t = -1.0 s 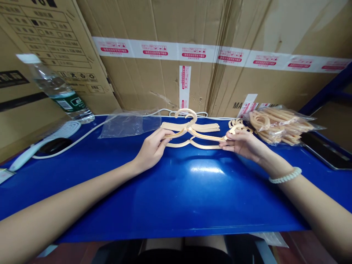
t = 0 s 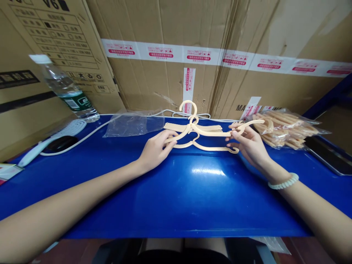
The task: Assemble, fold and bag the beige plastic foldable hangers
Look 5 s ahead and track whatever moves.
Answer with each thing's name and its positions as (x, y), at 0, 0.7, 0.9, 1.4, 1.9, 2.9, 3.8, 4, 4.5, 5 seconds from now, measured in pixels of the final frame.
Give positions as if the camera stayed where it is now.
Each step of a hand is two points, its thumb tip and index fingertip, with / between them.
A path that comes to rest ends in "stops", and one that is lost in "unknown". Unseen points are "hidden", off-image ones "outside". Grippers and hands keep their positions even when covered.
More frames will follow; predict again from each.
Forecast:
beige plastic hanger: (191, 127) (189, 134) (192, 141) (193, 143) stops
small beige plastic hook piece: (246, 125) (238, 141) (237, 149) (237, 149) (236, 148) hidden hidden (240, 146) stops
left hand: (175, 141)/(177, 137) (170, 140)/(172, 142) (171, 146)/(172, 147) (170, 148)/(171, 149) (174, 149)/(175, 146) (174, 149)/(177, 146) (169, 141)/(173, 141) (166, 137)/(170, 138) (165, 137)/(170, 138) (167, 140)/(171, 141)
right hand: (231, 132)/(231, 128) (238, 140)/(236, 138) (238, 151)/(239, 149) (240, 153)/(241, 152) (224, 152)/(224, 150) (224, 149)/(225, 147) (228, 141)/(229, 143) (236, 132)/(236, 136) (243, 126)/(243, 129) (236, 134)/(231, 132)

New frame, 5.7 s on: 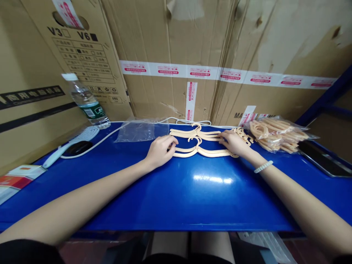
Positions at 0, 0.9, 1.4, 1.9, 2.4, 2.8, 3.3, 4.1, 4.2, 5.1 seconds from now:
beige plastic hanger: (196, 134) (207, 133) (199, 134) (200, 136) (198, 135) (195, 132) (195, 133) (198, 135) (199, 136) (198, 133)
small beige plastic hook piece: hidden hidden hidden (238, 135) (233, 138) (238, 132) (240, 124) (237, 137) (237, 137) (243, 131)
left hand: (173, 145)/(177, 146) (181, 146)/(183, 132) (180, 148)/(187, 144) (181, 148)/(188, 144) (180, 145)/(186, 142) (178, 143)/(184, 140) (178, 143)/(184, 140) (179, 145)/(184, 142) stops
right hand: (220, 140)/(217, 140) (227, 150)/(230, 151) (246, 131)/(245, 132) (240, 139)/(233, 137) (231, 139)/(229, 141) (240, 130)/(238, 129) (233, 138)/(237, 134) (228, 142)/(232, 144) (228, 143)/(232, 144) (228, 140)/(233, 141)

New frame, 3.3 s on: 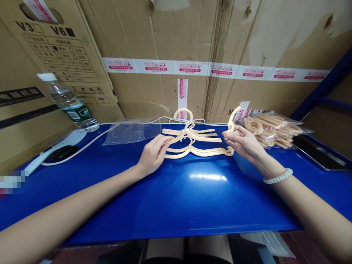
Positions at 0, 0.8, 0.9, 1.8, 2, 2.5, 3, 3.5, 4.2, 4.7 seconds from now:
beige plastic hanger: (185, 131) (187, 133) (188, 135) (187, 132) (187, 131) (187, 146) stops
small beige plastic hook piece: (232, 120) (229, 134) (229, 134) (235, 127) (239, 125) (234, 143) (231, 147) stops
left hand: (168, 143)/(174, 139) (168, 145)/(175, 142) (169, 145)/(175, 142) (170, 146)/(175, 141) (170, 146)/(174, 143) (166, 156)/(164, 155) (166, 154)/(164, 158) (166, 152)/(165, 155) (174, 161)/(175, 163) (179, 172)/(185, 174)
right hand: (225, 135)/(230, 131) (220, 140)/(224, 141) (220, 141)/(225, 142) (220, 138)/(226, 138) (225, 132)/(226, 129) (235, 142)/(232, 140) (230, 156)/(233, 154) (231, 153)/(233, 151) (232, 136)/(232, 137) (231, 135)/(236, 140)

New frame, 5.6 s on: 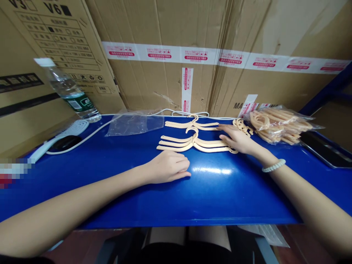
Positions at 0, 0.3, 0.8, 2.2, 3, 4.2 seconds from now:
beige plastic hanger: (194, 124) (194, 125) (207, 116) (196, 131) (191, 125) (190, 126)
small beige plastic hook piece: hidden hidden hidden (244, 128) (251, 118) (235, 129)
left hand: (191, 173)/(180, 173) (191, 171)/(182, 173) (189, 166)/(183, 170) (177, 144)/(182, 143) (175, 139)/(178, 140) (173, 139)/(176, 139)
right hand: (220, 136)/(214, 130) (222, 133)/(216, 131) (225, 132)/(225, 133) (249, 130)/(244, 130) (257, 111)/(256, 113) (225, 134)/(228, 136)

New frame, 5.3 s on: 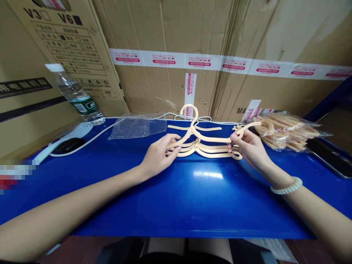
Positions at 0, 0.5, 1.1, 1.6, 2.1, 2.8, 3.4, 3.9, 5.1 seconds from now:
beige plastic hanger: (192, 128) (195, 142) (196, 145) (197, 142) stops
small beige plastic hook piece: (246, 128) (257, 135) (241, 148) (240, 147) (240, 146) (243, 147) stops
left hand: (178, 146)/(180, 141) (172, 148)/(172, 151) (171, 156)/(175, 160) (172, 151)/(172, 155) (175, 152)/(173, 155) (189, 170)/(180, 171) (185, 168)/(183, 172) (179, 171)/(180, 173) (177, 171)/(178, 173)
right hand: (229, 135)/(234, 137) (251, 133)/(247, 131) (242, 159)/(243, 157) (242, 155)/(243, 153) (244, 153)/(245, 152) (235, 139)/(238, 141) (230, 142)/(231, 142) (235, 178)/(233, 176) (225, 185)/(220, 183)

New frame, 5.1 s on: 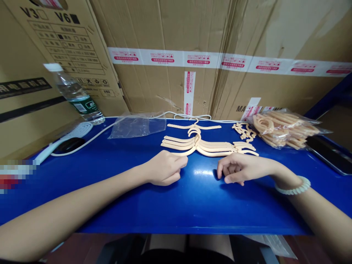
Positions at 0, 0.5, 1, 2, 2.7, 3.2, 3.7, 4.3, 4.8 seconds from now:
beige plastic hanger: (195, 125) (195, 125) (195, 125) (199, 125) (203, 122) (199, 135) (198, 135) (197, 132) (194, 131)
small beige plastic hook piece: hidden hidden hidden hidden hidden hidden (244, 132) (247, 124) (238, 123)
left hand: (177, 169)/(178, 171) (178, 169)/(179, 171) (176, 170)/(179, 171) (176, 170)/(182, 170) (176, 147)/(180, 134) (179, 149)/(187, 144) (179, 149)/(187, 143) (178, 147)/(185, 143) (177, 146)/(183, 142)
right hand: (224, 183)/(220, 181) (224, 184)/(220, 181) (225, 175)/(221, 172) (220, 130)/(220, 132) (230, 141)/(234, 142) (231, 144)/(232, 147) (246, 136)/(241, 137) (249, 125)/(246, 124) (242, 130)/(246, 121)

